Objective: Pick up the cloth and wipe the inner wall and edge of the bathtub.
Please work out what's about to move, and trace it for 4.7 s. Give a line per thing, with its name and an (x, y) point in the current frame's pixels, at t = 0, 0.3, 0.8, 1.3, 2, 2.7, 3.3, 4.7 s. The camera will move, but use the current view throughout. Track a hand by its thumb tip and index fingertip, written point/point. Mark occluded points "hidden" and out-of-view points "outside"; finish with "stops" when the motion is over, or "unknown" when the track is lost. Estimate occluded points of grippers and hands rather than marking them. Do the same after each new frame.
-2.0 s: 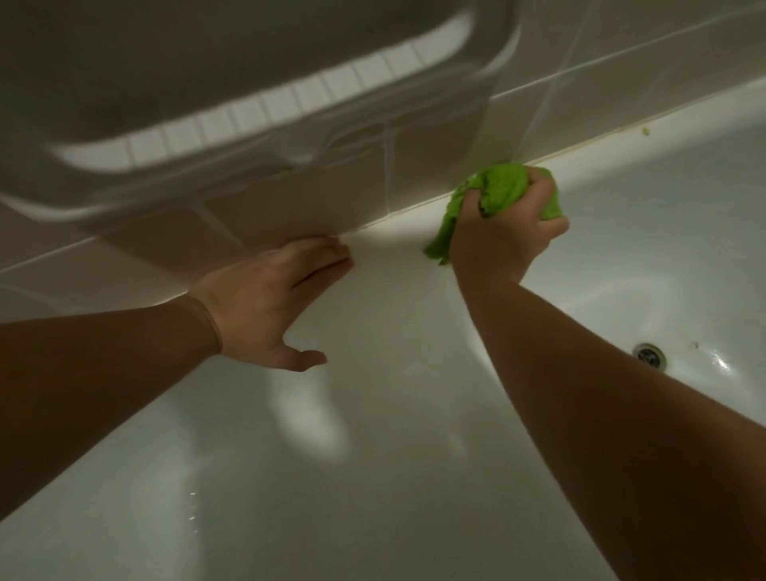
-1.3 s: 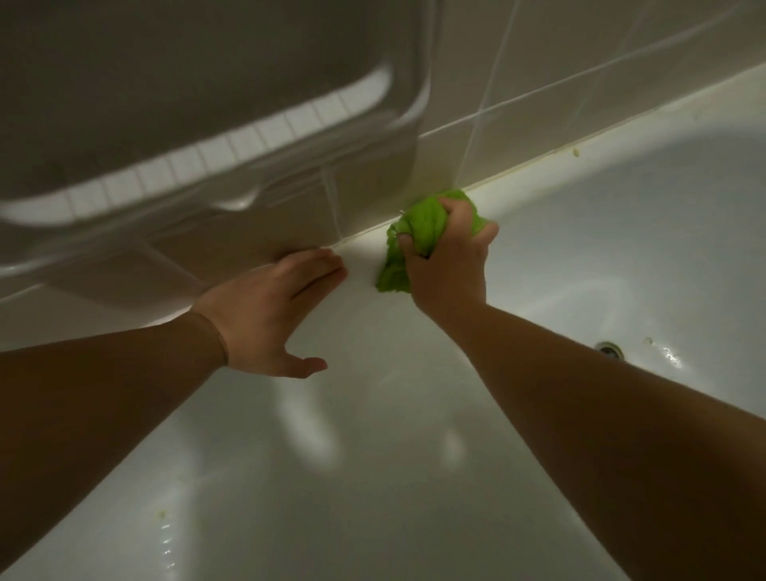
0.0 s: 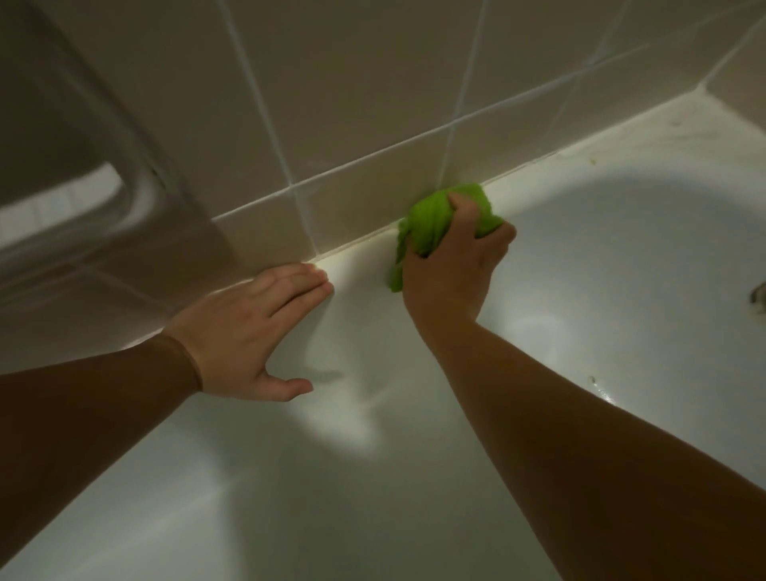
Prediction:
green cleaning cloth: (440, 224) (429, 231) (414, 238) (451, 224) (470, 214) (446, 219) (364, 262) (334, 278)
left hand: (312, 378)/(320, 280) (329, 370)/(334, 273) (351, 358)/(353, 263) (362, 355)/(368, 259) (395, 337)/(398, 244) (289, 378)/(294, 283) (239, 411)/(243, 308) (236, 403)/(225, 317)
right hand: (422, 242)/(454, 200) (398, 236)/(444, 202) (386, 254)/(427, 208) (429, 234)/(458, 203) (450, 208)/(480, 193) (433, 215)/(472, 193) (347, 262)/(381, 232) (320, 299)/(321, 250)

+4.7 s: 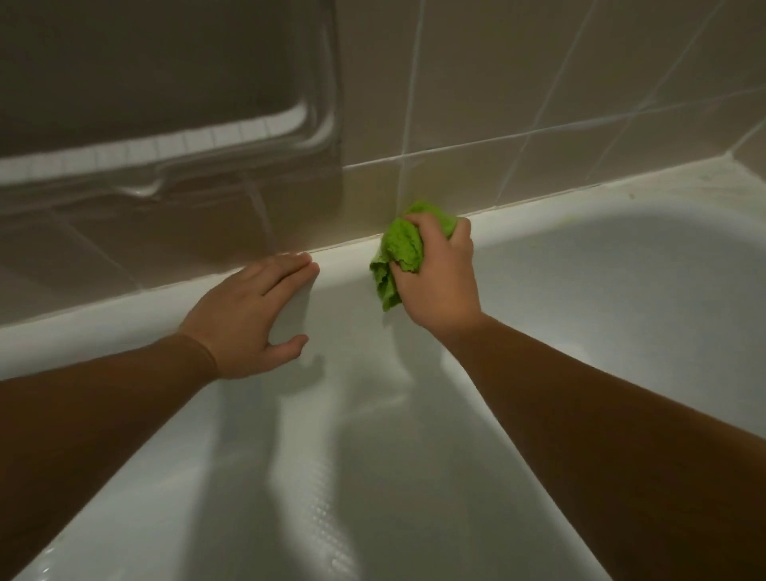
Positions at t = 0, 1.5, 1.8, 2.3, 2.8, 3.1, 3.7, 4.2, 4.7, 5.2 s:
green cleaning cloth: (409, 246) (354, 259) (350, 255) (279, 297) (275, 292) (227, 203) (22, 133) outside (189, 103) (130, 139)
left hand: (307, 338)/(311, 266) (240, 366)/(213, 280) (242, 372)/(214, 280) (227, 390)/(220, 294) (78, 378)/(77, 319) outside outside outside outside outside
right hand: (394, 262)/(403, 220) (323, 248)/(382, 233) (332, 253)/(372, 237) (269, 304)/(280, 267) (253, 299)/(325, 223) (196, 197)/(265, 101) outside/(28, 98) outside (145, 134)/(233, 137) (98, 177)/(155, 126)

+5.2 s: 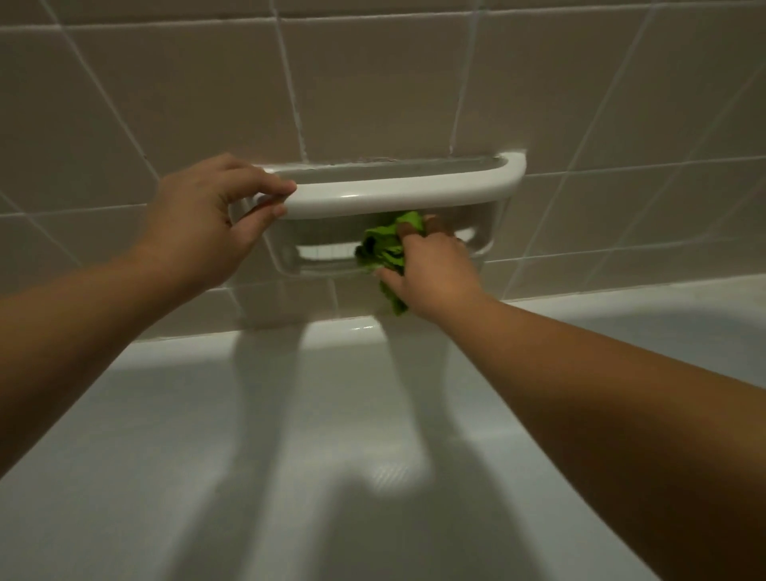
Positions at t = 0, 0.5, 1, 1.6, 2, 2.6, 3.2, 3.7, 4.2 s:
green cleaning cloth: (394, 247) (552, 258) (373, 173) (257, 184) (286, 179) (254, 187) (374, 182) (248, 199) (379, 194)
left hand: (281, 201)/(287, 183) (278, 206)/(290, 186) (280, 232)/(279, 181) (194, 208)/(158, 78) (210, 221)/(185, 94) (212, 218)/(182, 92) (260, 240)/(273, 184) (181, 207)/(209, 157) (263, 209)/(275, 166)
right hand: (380, 265)/(402, 239) (538, 262)/(571, 255) (353, 200)/(376, 152) (263, 239)/(254, 171) (282, 226)/(282, 162) (266, 232)/(257, 186) (328, 217)/(377, 173) (208, 228)/(229, 194) (338, 206)/(386, 178)

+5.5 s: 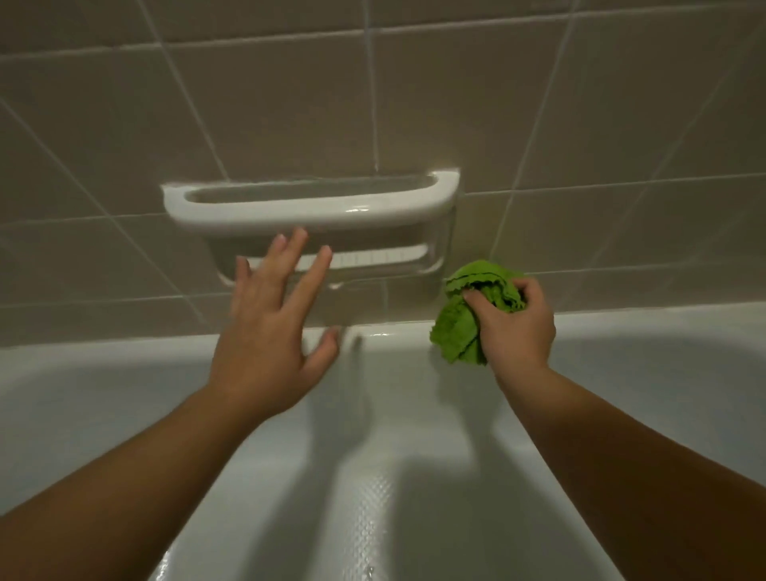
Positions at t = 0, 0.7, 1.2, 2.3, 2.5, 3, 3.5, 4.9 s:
green cleaning cloth: (475, 305) (421, 341) (428, 337) (452, 339) (516, 336) (570, 330) (605, 328) (696, 324)
left hand: (335, 328)/(322, 252) (354, 374)/(344, 327) (333, 376)/(324, 331) (343, 378)/(336, 328) (362, 377)/(360, 331) (460, 367)/(471, 327) (502, 373)/(530, 327) (563, 377)/(590, 324)
right hand: (466, 288)/(494, 291) (426, 357)/(420, 326) (418, 356)/(428, 325) (430, 346)/(452, 327) (498, 335)/(522, 320) (561, 321)/(583, 312) (586, 316)/(613, 310) (678, 318)/(700, 310)

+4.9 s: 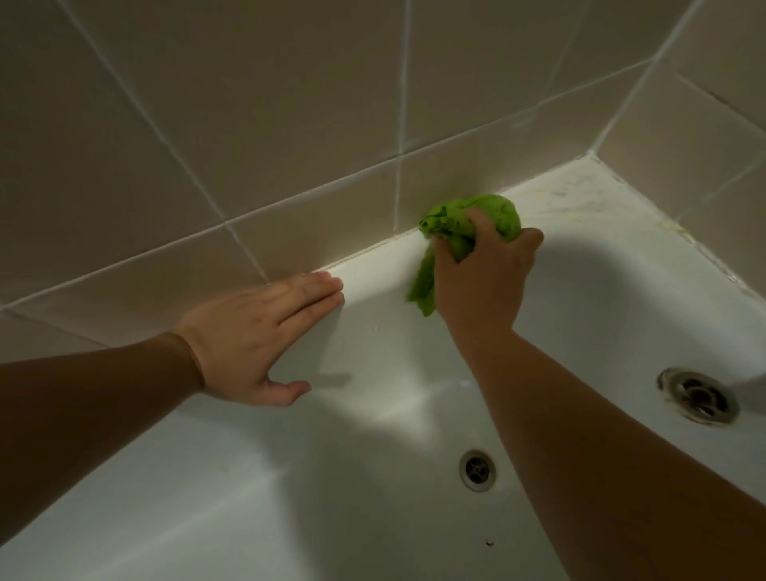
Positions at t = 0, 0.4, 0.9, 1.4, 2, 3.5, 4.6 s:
green cleaning cloth: (463, 236) (484, 227) (512, 214) (554, 200) (564, 197) (582, 216) (584, 213)
left hand: (311, 381)/(331, 285) (331, 369)/(353, 275) (366, 354)/(388, 258) (391, 346)/(413, 249) (402, 343)/(422, 247) (421, 335)/(435, 237) (429, 328)/(448, 232)
right hand: (440, 236)/(465, 214) (464, 227)/(482, 204) (500, 211)/(513, 204) (535, 200)/(557, 190) (535, 202)/(564, 171) (572, 242)/(574, 200) (579, 222)/(583, 189)

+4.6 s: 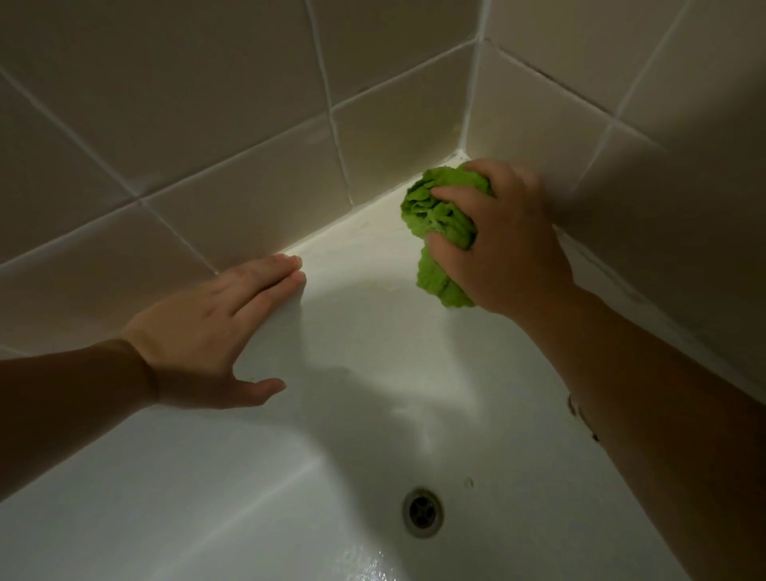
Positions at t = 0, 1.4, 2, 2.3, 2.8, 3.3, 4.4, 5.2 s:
green cleaning cloth: (445, 224) (552, 299) (534, 290) (532, 296) (599, 345) (655, 412) outside outside
left hand: (282, 383)/(293, 266) (328, 349)/(337, 243) (364, 317)/(367, 224) (386, 308)/(381, 218) (408, 309)/(403, 219) (472, 335)/(458, 227) (555, 375)/(574, 301) (694, 440)/(641, 323)
right hand: (440, 236)/(442, 197) (539, 334)/(535, 267) (521, 329)/(521, 250) (533, 331)/(530, 253) (580, 385)/(583, 291) (646, 452)/(645, 347) outside outside

